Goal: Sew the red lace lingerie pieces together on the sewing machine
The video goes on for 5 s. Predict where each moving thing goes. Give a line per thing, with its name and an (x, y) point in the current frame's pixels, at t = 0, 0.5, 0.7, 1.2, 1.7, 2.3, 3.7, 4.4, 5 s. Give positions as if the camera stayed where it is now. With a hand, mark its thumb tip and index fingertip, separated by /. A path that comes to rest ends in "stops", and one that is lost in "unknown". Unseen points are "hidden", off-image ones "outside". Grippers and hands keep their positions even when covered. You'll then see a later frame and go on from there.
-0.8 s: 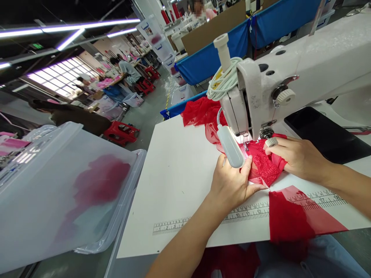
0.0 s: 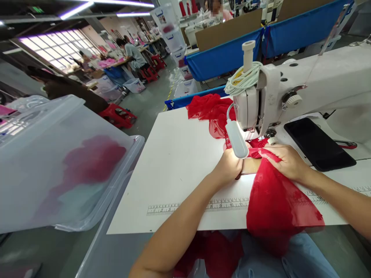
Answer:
red lace lingerie cup piece: (255, 148) (255, 148) (257, 148) (260, 158) (261, 161) (260, 161) (259, 155) (254, 148) (254, 147)
red lace lingerie cup piece: (277, 202) (276, 201) (275, 201) (285, 206) (285, 206) (285, 206) (285, 206) (275, 198) (276, 200)
left hand: (238, 153)/(250, 155) (247, 154)/(249, 162) (253, 162)/(248, 166) (245, 164)/(248, 167) (269, 189)/(254, 165) (267, 188)/(252, 162) (246, 159)/(249, 164) (250, 154)/(250, 159) (251, 159)/(249, 164)
right hand: (261, 154)/(259, 160) (262, 154)/(256, 156) (261, 157)/(257, 162) (276, 159)/(262, 161) (281, 161)/(268, 165) (279, 161)/(269, 166) (268, 164)/(259, 156) (258, 156)/(254, 156) (258, 157)/(257, 160)

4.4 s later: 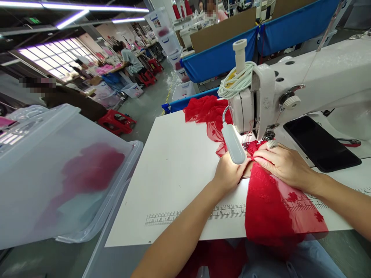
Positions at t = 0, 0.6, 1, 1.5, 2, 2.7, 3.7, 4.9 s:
red lace lingerie cup piece: (253, 150) (254, 150) (255, 153) (256, 157) (256, 157) (255, 156) (254, 155) (250, 148)
red lace lingerie cup piece: (278, 205) (279, 207) (280, 205) (284, 210) (284, 210) (284, 210) (284, 210) (281, 203)
left hand: (250, 157)/(250, 162) (251, 162)/(249, 167) (245, 163)/(248, 167) (268, 184)/(254, 164) (270, 186)/(252, 162) (265, 183)/(250, 159) (275, 197)/(252, 161) (271, 190)/(251, 159)
right hand: (258, 159)/(255, 159) (258, 159)/(257, 163) (271, 161)/(261, 159) (279, 159)/(269, 165) (279, 158)/(269, 165) (277, 155)/(267, 162) (275, 151)/(268, 159) (269, 161)/(254, 159)

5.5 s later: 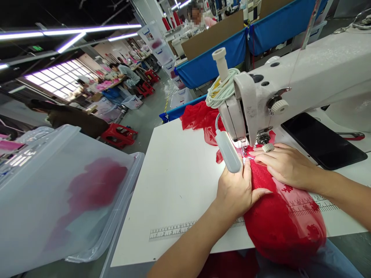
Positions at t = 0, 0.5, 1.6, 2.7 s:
red lace lingerie cup piece: (247, 149) (240, 148) (220, 150) (213, 141)
red lace lingerie cup piece: (283, 210) (280, 209) (257, 180) (255, 172)
bunch of red lace pieces: (199, 117) (199, 117) (196, 113) (187, 118)
left hand: (270, 191)/(248, 159) (262, 180)/(248, 164) (226, 130)/(223, 123) (197, 123)/(195, 119)
right hand: (269, 160)/(254, 161) (268, 159)/(252, 158) (271, 150)/(256, 149) (269, 150)/(253, 147)

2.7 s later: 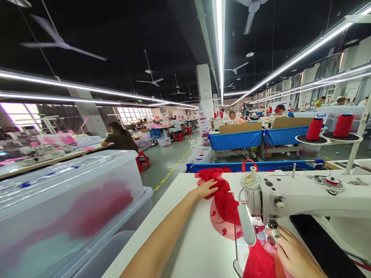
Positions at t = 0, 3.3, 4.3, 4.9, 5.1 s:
red lace lingerie cup piece: (264, 261) outside outside outside outside
right hand: (277, 240)/(262, 231) (271, 246)/(264, 243) (278, 245)/(264, 240) (280, 244)/(266, 237) (283, 245)/(270, 241)

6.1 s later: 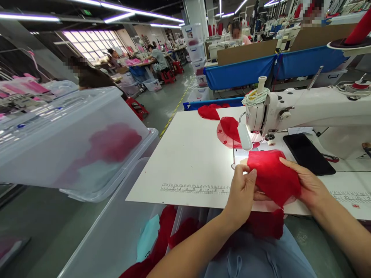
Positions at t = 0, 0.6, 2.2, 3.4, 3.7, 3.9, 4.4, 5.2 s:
red lace lingerie cup piece: (274, 178) (263, 191) (264, 186) stops
left hand: (258, 167)/(253, 175) (262, 166)/(258, 172) (244, 157)/(247, 161) (239, 162)/(249, 156) (240, 161)/(248, 157) (242, 161)/(247, 157) (242, 160)/(244, 161) (251, 164)/(250, 166)

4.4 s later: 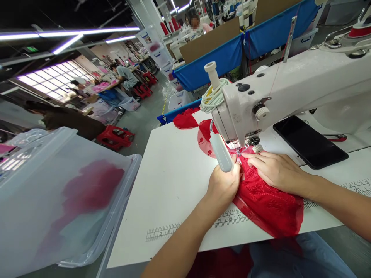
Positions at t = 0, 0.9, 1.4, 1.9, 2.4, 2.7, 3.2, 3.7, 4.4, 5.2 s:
red lace lingerie cup piece: (268, 197) (268, 196) (269, 196) (269, 194) (268, 189) (269, 188) (270, 189) (268, 189) (264, 183) (265, 185)
left hand: (234, 169)/(236, 170) (244, 175)/(245, 175) (258, 196)/(247, 170) (260, 196)/(245, 167) (252, 184)/(242, 161) (256, 192)/(245, 169) (258, 194)/(246, 169) (257, 192)/(245, 166) (255, 188)/(243, 162) (257, 193)/(245, 165)

